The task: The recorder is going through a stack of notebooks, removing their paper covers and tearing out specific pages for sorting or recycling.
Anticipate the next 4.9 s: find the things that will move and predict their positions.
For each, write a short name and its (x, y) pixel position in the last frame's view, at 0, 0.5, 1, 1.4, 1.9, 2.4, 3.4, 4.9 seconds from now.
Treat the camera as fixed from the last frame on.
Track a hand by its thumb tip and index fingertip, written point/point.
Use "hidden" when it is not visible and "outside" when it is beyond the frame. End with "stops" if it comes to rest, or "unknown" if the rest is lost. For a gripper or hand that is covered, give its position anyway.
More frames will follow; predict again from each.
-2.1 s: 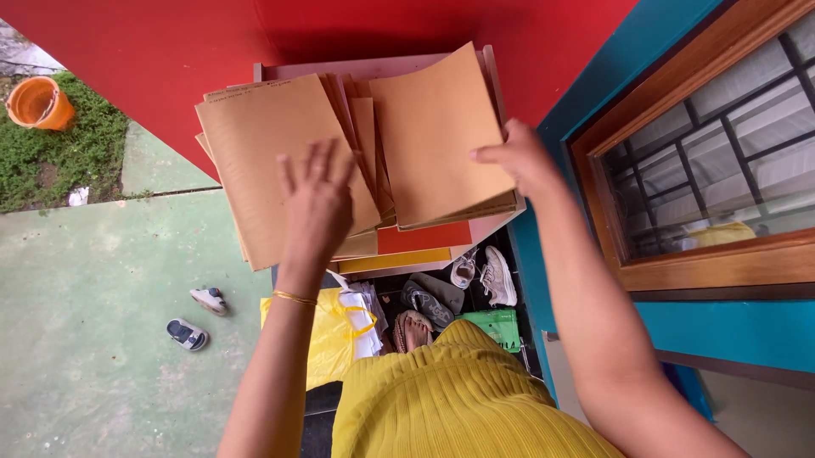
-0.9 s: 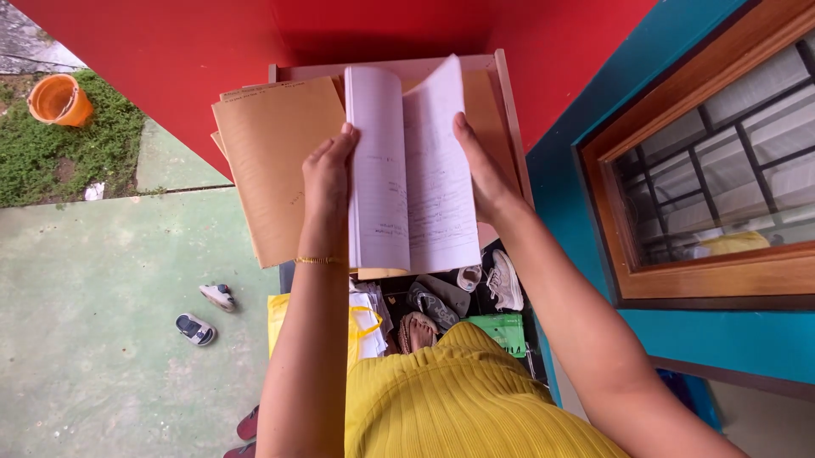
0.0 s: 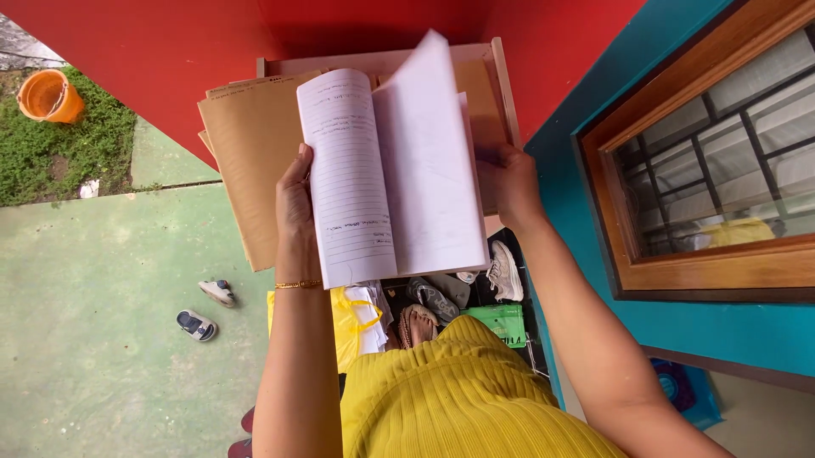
brown paper-covered notebook: (388, 176) (394, 180) (388, 178) (393, 176) (374, 119) (297, 184) (270, 88) (270, 88)
brown paper-covered notebook: (480, 108) (480, 108) (480, 108) (480, 108) (480, 108) (480, 108) (480, 108) (355, 180)
left hand: (303, 144)/(329, 141) (307, 154)/(325, 145) (304, 158)/(316, 156) (308, 165)/(308, 173) (262, 160)/(313, 154) (247, 190)/(239, 176) (339, 171)/(297, 138) (271, 184)/(275, 179)
right hand: (471, 160)/(469, 147) (481, 151)/(474, 145) (488, 143)/(469, 140) (487, 127)/(461, 132) (441, 77)/(440, 59) (421, 184)/(426, 176) (423, 237)/(432, 201) (521, 92)/(525, 92)

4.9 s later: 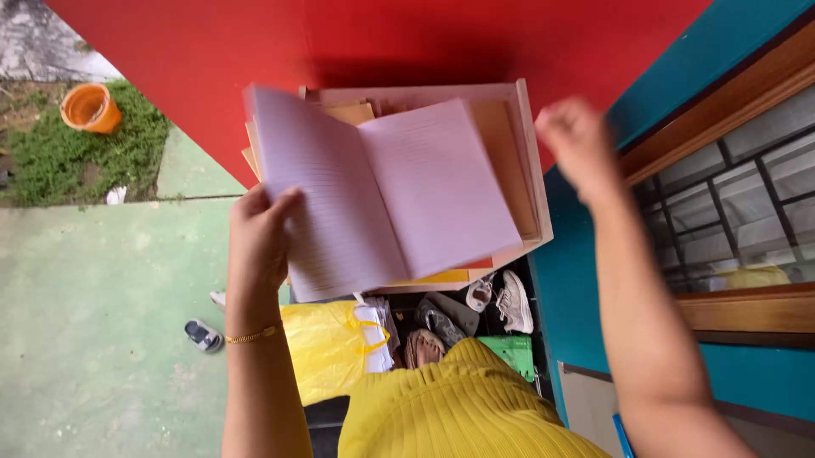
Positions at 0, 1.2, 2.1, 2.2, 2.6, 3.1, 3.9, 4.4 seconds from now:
brown paper-covered notebook: (379, 191) (396, 190) (367, 180) (351, 173) (354, 186) (338, 173) stops
brown paper-covered notebook: (503, 153) (503, 153) (503, 153) (503, 153) (503, 153) (478, 123) (395, 190) (473, 176)
left hand: (299, 191)/(303, 186) (317, 183)/(342, 174) (266, 178)/(293, 170) (253, 179)/(279, 189) (401, 221)/(355, 188) (376, 210)/(336, 173) (375, 157)/(381, 169) (427, 166)/(434, 175)
right hand: (540, 119)/(543, 120) (496, 151)/(464, 164) (460, 172)/(444, 170) (438, 169)/(423, 170) (454, 254)/(456, 211) (504, 169)/(505, 166) (477, 102)/(477, 104) (531, 146)/(512, 147)

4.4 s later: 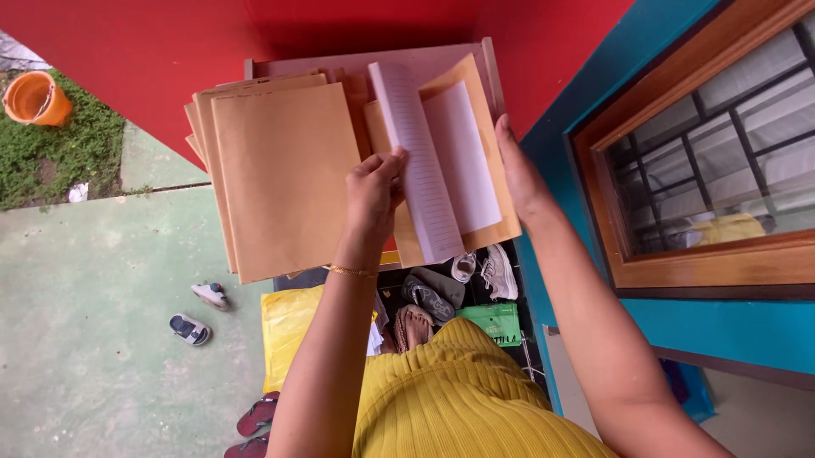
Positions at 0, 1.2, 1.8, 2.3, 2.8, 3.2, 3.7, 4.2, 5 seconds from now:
brown paper-covered notebook: (439, 163) (440, 158) (436, 160) (435, 158) (408, 165) (394, 171) (393, 170) (407, 163) (399, 170)
left hand: (399, 149)/(408, 158) (369, 156)/(384, 159) (360, 156)/(379, 161) (365, 159)/(372, 165) (309, 155)/(314, 167) (275, 182)/(273, 181) (362, 209)/(329, 167) (359, 160)/(354, 160) (304, 197)/(307, 202)
right hand: (507, 120)/(488, 121) (511, 129)/(487, 134) (493, 129)/(468, 142) (488, 135)/(473, 140) (488, 147)/(472, 144) (508, 131)/(506, 135) (503, 144)/(508, 140) (425, 150)/(410, 154) (453, 210)/(507, 171)

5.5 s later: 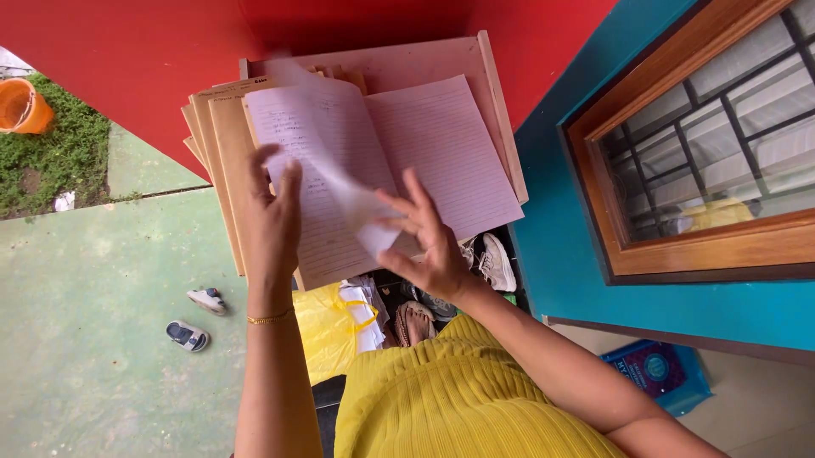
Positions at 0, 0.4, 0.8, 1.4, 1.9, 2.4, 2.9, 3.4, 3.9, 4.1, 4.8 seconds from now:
brown paper-covered notebook: (387, 176) (381, 177) (388, 184) (382, 205) (417, 193) (431, 186) (426, 182) (417, 161) (430, 147) (432, 116) (461, 93)
bunch of white lined pages: hidden hidden hidden (321, 224) (361, 214) (378, 203) (384, 197) (335, 194) (235, 246) (244, 225) (245, 173)
left hand: (292, 170)/(274, 147) (264, 134)/(296, 169) (286, 161)/(285, 178) (270, 205)/(274, 211) (275, 150)/(284, 170) (319, 156)/(319, 177) (326, 198)/(328, 207) (275, 210)/(271, 224) (137, 234)/(136, 260) (152, 191)/(144, 215) (166, 127)/(157, 120)
right hand: (385, 258)/(411, 173) (384, 202)/(383, 207) (394, 140)/(383, 156) (443, 86)/(459, 99) (492, 58)/(499, 74) (511, 81)/(514, 95) (502, 94)/(510, 97) (514, 96)/(515, 100) (538, 82)/(539, 83) (548, 26)/(550, 39) outside

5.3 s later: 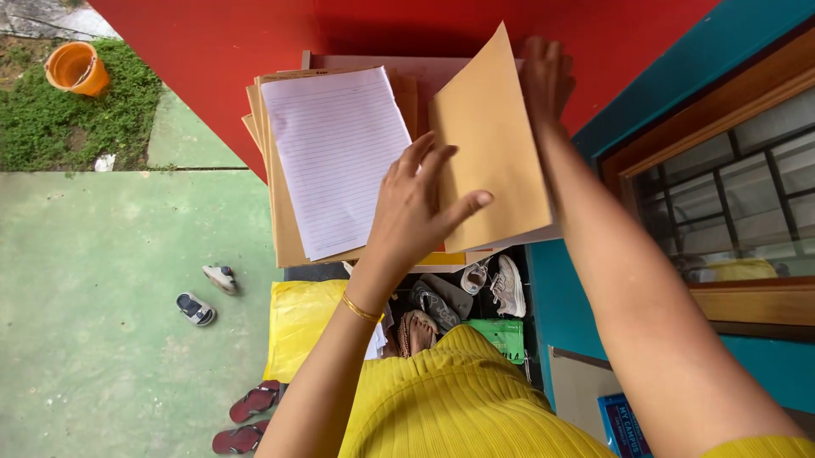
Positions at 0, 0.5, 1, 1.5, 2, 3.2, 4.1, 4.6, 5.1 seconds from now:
brown paper-covered notebook: (490, 159) (438, 168) (430, 171) (429, 168) (428, 174) (429, 182) stops
left hand: (489, 202)/(450, 149) (376, 187)/(364, 165) (345, 200)/(320, 174) (338, 195)/(326, 176) (345, 199)/(337, 196) (345, 203)/(336, 205) (343, 208)/(334, 211) (329, 197)/(322, 203) (333, 198)/(320, 188)
right hand: (501, 66)/(527, 54) (397, 188)/(406, 164) (399, 254)/(410, 236) (378, 220)/(374, 192) (372, 221)/(362, 192) (366, 208)/(361, 172) (365, 215)/(360, 181) (363, 215)/(337, 196) (339, 195)/(345, 178)

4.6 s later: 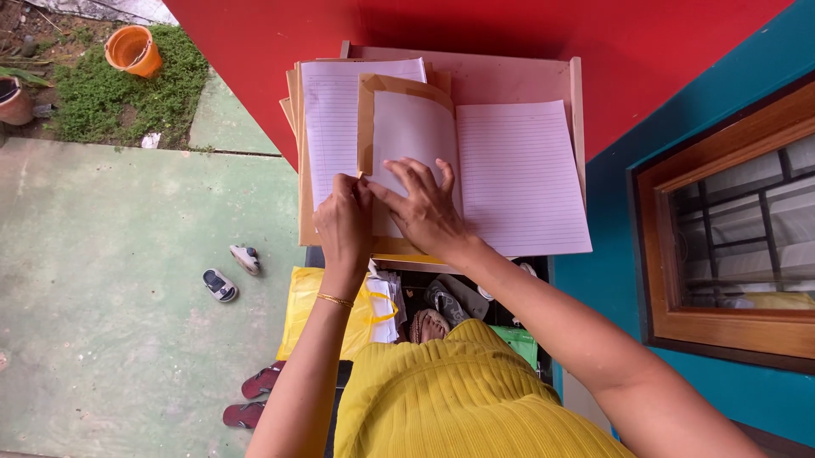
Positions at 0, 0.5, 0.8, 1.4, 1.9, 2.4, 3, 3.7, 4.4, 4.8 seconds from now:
brown paper-covered notebook: (458, 176) (458, 176) (459, 180) (461, 184) (461, 183) (461, 185) (458, 184) (454, 197) (452, 212) (452, 213)
strip of brown cover paper: hidden hidden (366, 177) (374, 150) (381, 117) (367, 117) (374, 107) (357, 123) (349, 110) (381, 90)
left hand: (362, 183)/(354, 189) (366, 184)/(354, 173) (373, 188)/(352, 164) (373, 194)/(357, 168) (367, 163)/(359, 172) (354, 152)/(357, 149) (366, 142)/(364, 143) (361, 132)/(342, 133) (341, 127)/(338, 139) (337, 134)/(335, 139)
right hand: (393, 204)/(370, 183) (372, 182)/(380, 166) (372, 175)/(374, 173) (391, 137)/(391, 135) (400, 94)/(405, 95) (426, 124)/(414, 134) (387, 106)/(410, 59) (354, 114)/(390, 93) (355, 106)/(358, 109) (388, 71)/(396, 74)

